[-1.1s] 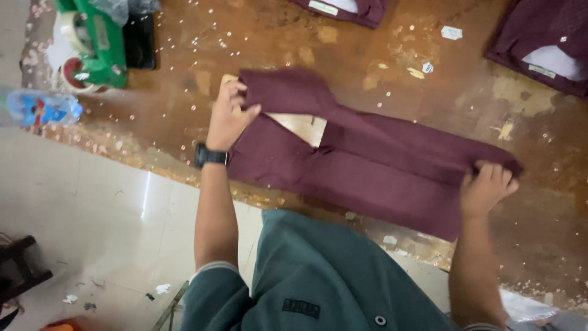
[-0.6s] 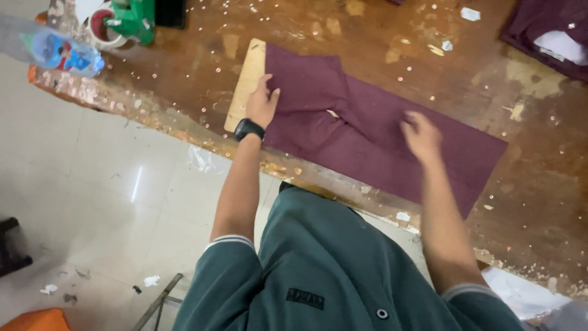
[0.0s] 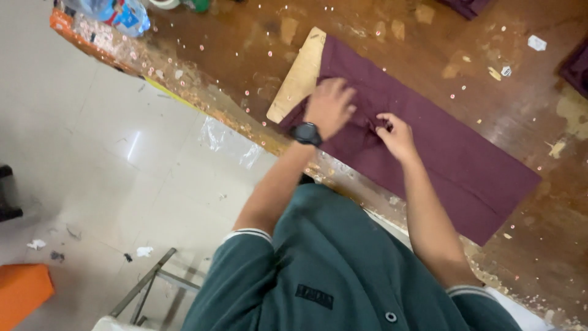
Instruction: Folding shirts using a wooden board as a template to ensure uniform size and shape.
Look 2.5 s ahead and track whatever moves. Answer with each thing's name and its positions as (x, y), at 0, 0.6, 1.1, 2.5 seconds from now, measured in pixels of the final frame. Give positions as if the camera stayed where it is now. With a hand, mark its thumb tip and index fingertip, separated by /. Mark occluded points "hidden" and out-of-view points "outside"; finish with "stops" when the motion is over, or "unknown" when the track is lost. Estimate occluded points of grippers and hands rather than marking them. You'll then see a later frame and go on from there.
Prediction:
maroon shirt: (409, 143) (413, 147) (417, 155) (421, 169)
left hand: (352, 108)/(352, 91) (391, 147)/(394, 131) (462, 228)/(481, 214) (432, 211)/(420, 206)
right hand: (379, 128)/(379, 116) (450, 143)/(463, 125) (529, 191)/(545, 178) (475, 160)/(475, 144)

